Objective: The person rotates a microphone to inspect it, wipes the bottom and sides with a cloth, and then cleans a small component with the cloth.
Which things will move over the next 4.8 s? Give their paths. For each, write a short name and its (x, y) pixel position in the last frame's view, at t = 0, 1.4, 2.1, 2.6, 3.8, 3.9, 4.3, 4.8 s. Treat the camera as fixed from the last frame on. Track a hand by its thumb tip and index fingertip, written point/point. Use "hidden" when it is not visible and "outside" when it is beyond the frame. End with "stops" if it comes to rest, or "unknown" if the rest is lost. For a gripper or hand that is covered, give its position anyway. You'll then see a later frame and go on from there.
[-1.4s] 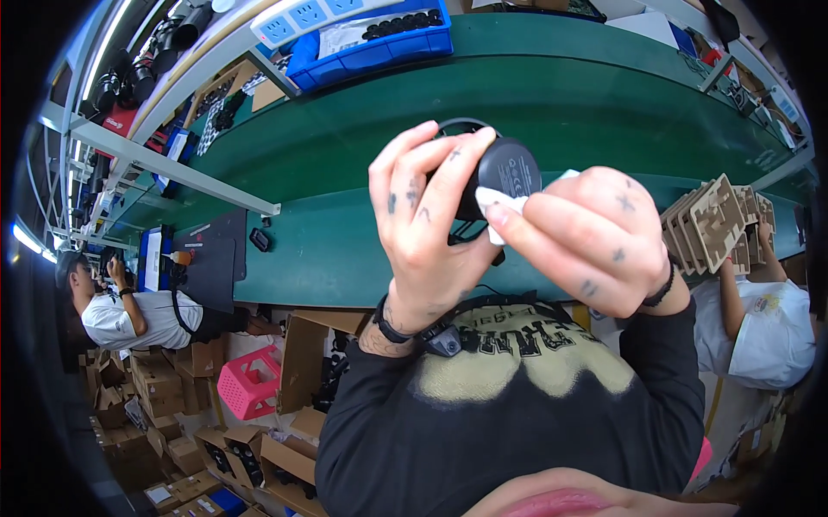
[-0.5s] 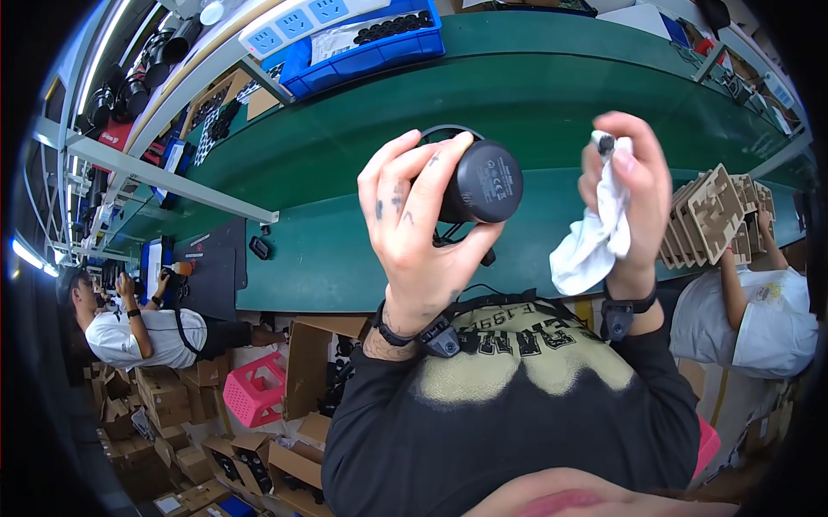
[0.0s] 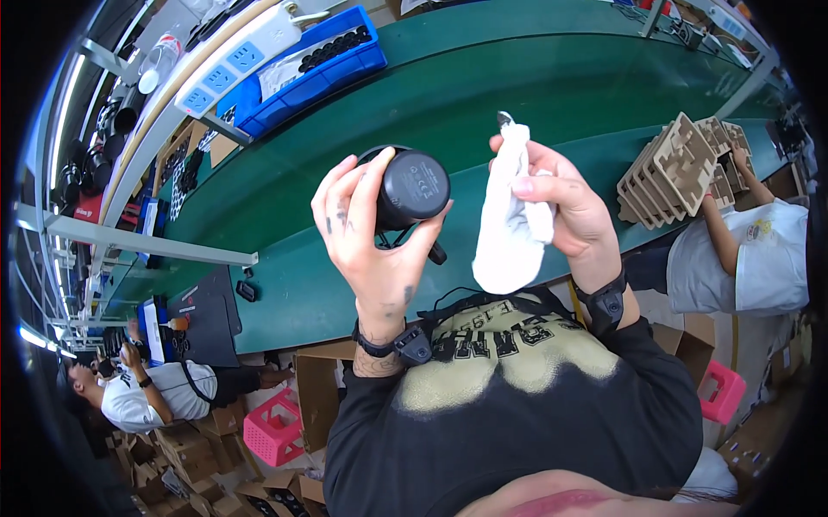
black cylindrical microphone with mount: (404, 189) (409, 182) (417, 191) (439, 196) (466, 191) (466, 189) (467, 191) (470, 196)
white cleaning cloth: (510, 222) (486, 194) (515, 195) (531, 180) (528, 214) (523, 204) (526, 214) (542, 219)
left hand: (436, 205)/(395, 156) (454, 194)/(441, 135) (460, 194)/(456, 143) (479, 199)/(476, 151) (483, 209)/(475, 153) (479, 211)/(476, 153) (486, 219)/(479, 155) (489, 222)/(478, 157)
right hand: (523, 187)/(495, 145) (460, 175)/(464, 162) (467, 194)/(479, 185) (481, 180)/(497, 171) (484, 210)/(505, 197) (482, 214)/(503, 200) (488, 214)/(512, 198) (528, 194)/(541, 184)

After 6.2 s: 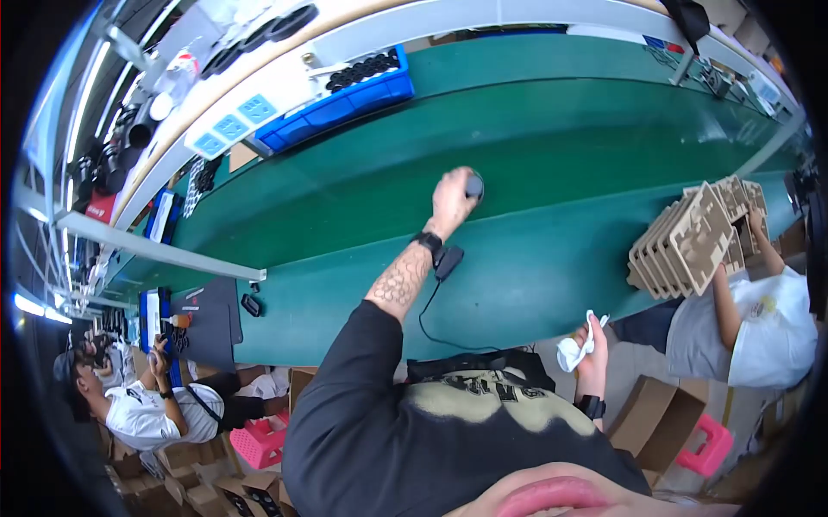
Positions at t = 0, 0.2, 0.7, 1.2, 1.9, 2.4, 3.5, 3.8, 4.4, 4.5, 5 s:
black cylindrical microphone with mount: (471, 187) (473, 164) (476, 182) stops
white cleaning cloth: (577, 346) (567, 333) (509, 298) (396, 267) stops
left hand: (475, 196)/(471, 173) (479, 169)/(465, 150) (441, 159)/(425, 145) (396, 260)/(398, 255) (391, 247)/(391, 239) (393, 237)/(394, 233) stops
right hand: (590, 314)/(589, 313) (582, 304)/(581, 304) (514, 269)/(516, 269) (397, 253)/(394, 244) (396, 244)/(397, 234) (401, 234)/(401, 224) (396, 238)/(397, 236) (396, 238)/(398, 235) (397, 236)/(400, 234) (398, 236)/(401, 234) (405, 231)/(406, 228)

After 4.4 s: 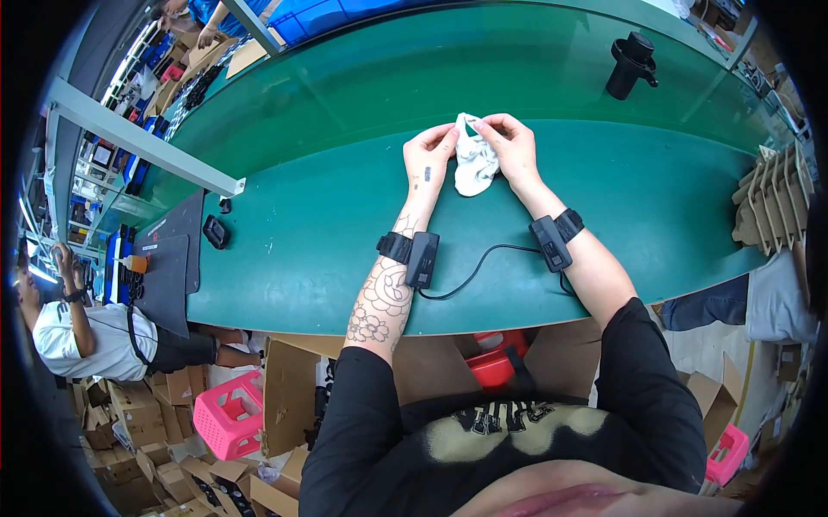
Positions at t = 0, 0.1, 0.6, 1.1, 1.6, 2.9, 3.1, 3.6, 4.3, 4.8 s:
white cleaning cloth: (475, 160) (475, 162) (480, 159) (485, 164) (452, 163) (463, 162) stops
left hand: (457, 129)/(456, 124) (457, 131)/(456, 126) (461, 129)/(461, 124) (461, 136)/(459, 135) (426, 127)/(424, 126) (338, 199)/(332, 186) (288, 222)/(282, 211) (248, 241)/(226, 241) (247, 231)/(228, 230) (411, 143)/(407, 147)
right hand: (477, 124)/(478, 125) (477, 125)/(479, 125) (487, 120)/(487, 120) (501, 123)/(500, 120) (468, 151)/(465, 144) (482, 133)/(471, 116) (495, 117)/(485, 103) (495, 123)/(486, 112) (488, 125)/(485, 114) (480, 135)/(478, 123)

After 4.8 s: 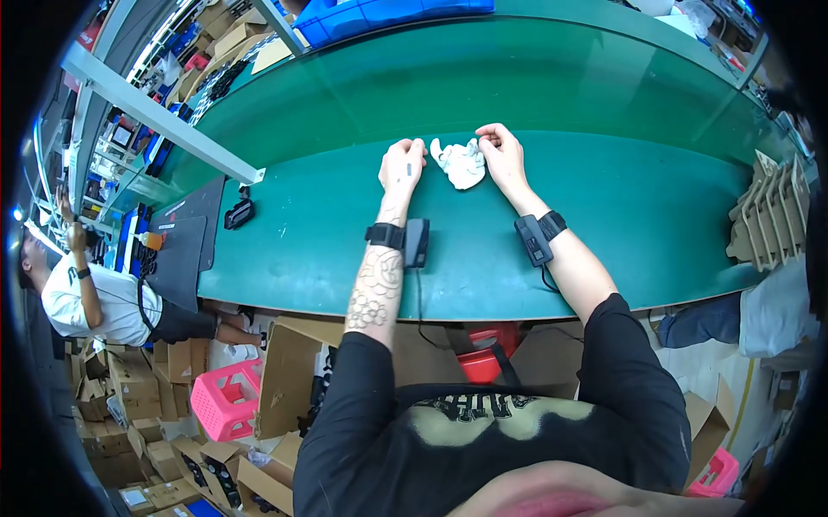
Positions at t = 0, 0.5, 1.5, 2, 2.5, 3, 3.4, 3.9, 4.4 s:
white cleaning cloth: (461, 164) (478, 154) (473, 157) (473, 152) (476, 153) (474, 154) (474, 157) (476, 152) (463, 163)
left hand: (421, 147)/(417, 151) (462, 153)/(463, 144) (464, 139)/(463, 138) (458, 135)/(459, 134) stops
right hand: (484, 143)/(482, 132) (494, 128)/(497, 119) (473, 142)/(474, 136) (477, 136)/(477, 134) (478, 133)/(479, 132) (475, 137)/(474, 133) (476, 136)/(470, 126) (477, 134)/(468, 121) (483, 133)/(482, 112)

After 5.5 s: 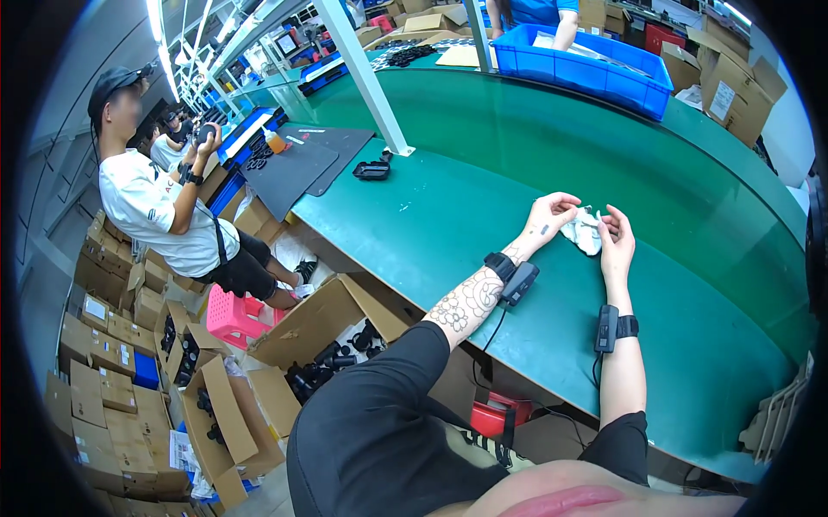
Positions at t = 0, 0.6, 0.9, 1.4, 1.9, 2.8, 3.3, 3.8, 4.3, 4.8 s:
right hand: (601, 224)/(608, 207) (602, 224)/(610, 207) (606, 231)/(610, 214) (629, 227)/(635, 217) (621, 233)/(623, 223) (606, 218)/(607, 215) (610, 218)/(609, 212) (620, 225)/(627, 211) (609, 223)/(615, 215) (609, 216)/(610, 215)

